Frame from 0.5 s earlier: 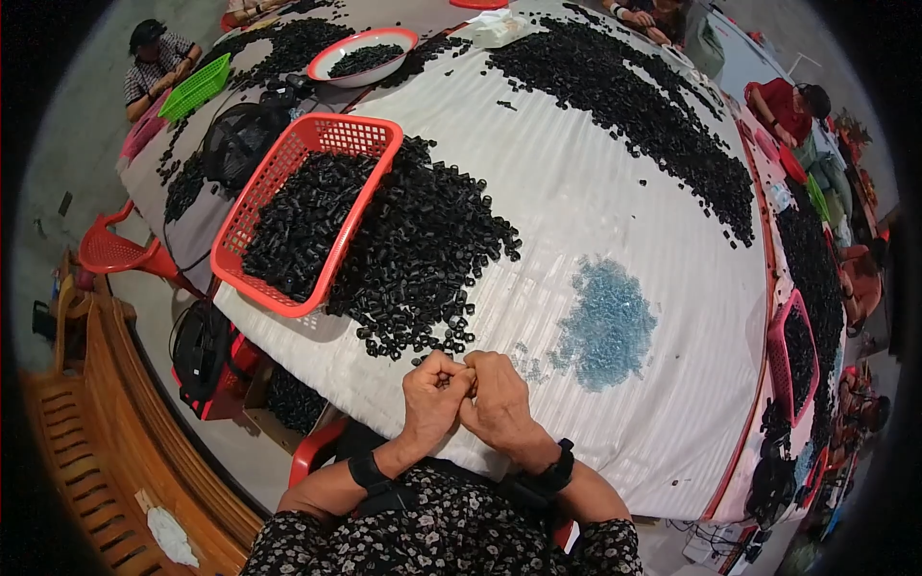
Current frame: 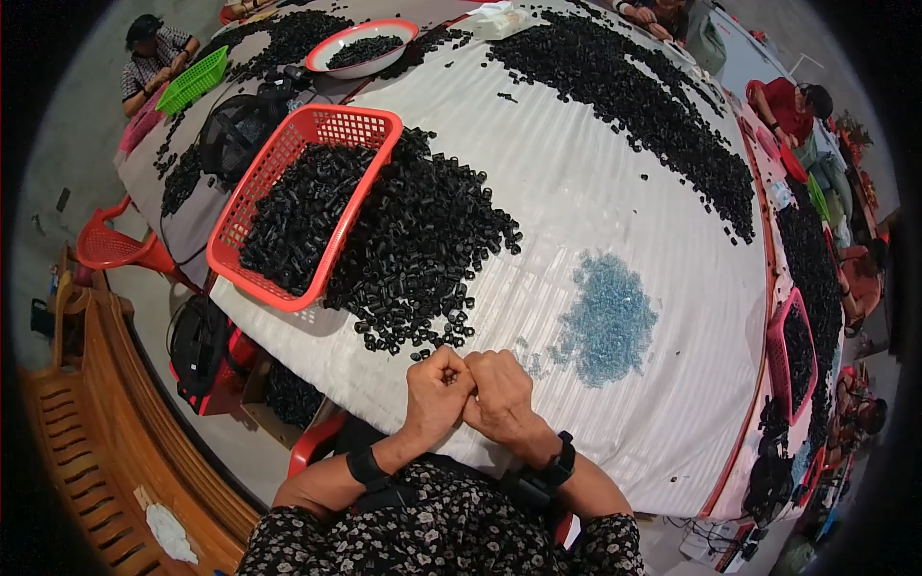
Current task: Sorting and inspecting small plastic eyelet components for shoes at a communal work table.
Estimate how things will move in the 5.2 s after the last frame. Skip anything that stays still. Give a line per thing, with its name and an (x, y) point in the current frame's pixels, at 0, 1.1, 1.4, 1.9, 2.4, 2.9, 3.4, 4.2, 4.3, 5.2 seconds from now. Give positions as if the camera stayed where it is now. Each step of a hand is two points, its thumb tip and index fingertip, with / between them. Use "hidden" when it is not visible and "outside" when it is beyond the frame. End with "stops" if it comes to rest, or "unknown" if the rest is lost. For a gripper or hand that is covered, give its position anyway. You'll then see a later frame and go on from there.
small black plastic eyelet: hidden (476, 368) (472, 365) (474, 363) (478, 370) (473, 372) (467, 372) (457, 372) (437, 360) hidden
left hand: (471, 370)/(464, 377) (467, 366)/(464, 368) (463, 363)/(463, 365) (464, 363)/(468, 364) (471, 375)/(473, 371) (468, 376)/(465, 375) (470, 376)/(461, 383) (456, 379)/(465, 362) (440, 369)/(443, 356) (289, 255)/(272, 225)
right hand: (474, 381)/(468, 364) (463, 379)/(474, 351) (463, 377)/(468, 356) (484, 364)/(480, 356) (492, 367)/(488, 364) (480, 378)/(474, 365) (468, 392)/(466, 363) (533, 347)/(538, 336) (543, 339)/(546, 331) (523, 351)/(519, 337)

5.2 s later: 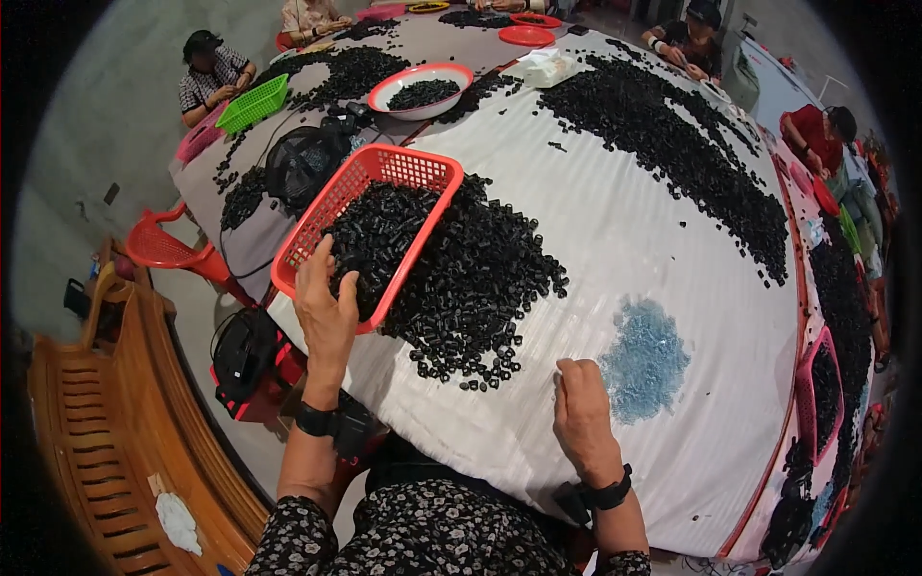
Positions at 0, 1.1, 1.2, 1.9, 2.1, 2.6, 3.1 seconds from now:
small black plastic eyelet: hidden hidden hidden hidden hidden (537, 353) (543, 390)
left hand: (356, 280)/(342, 252) (521, 336)/(537, 331) (525, 334)/(541, 331) (492, 327)/(505, 321) (518, 333)/(518, 328) (531, 356)/(524, 348) (536, 391)/(542, 387)

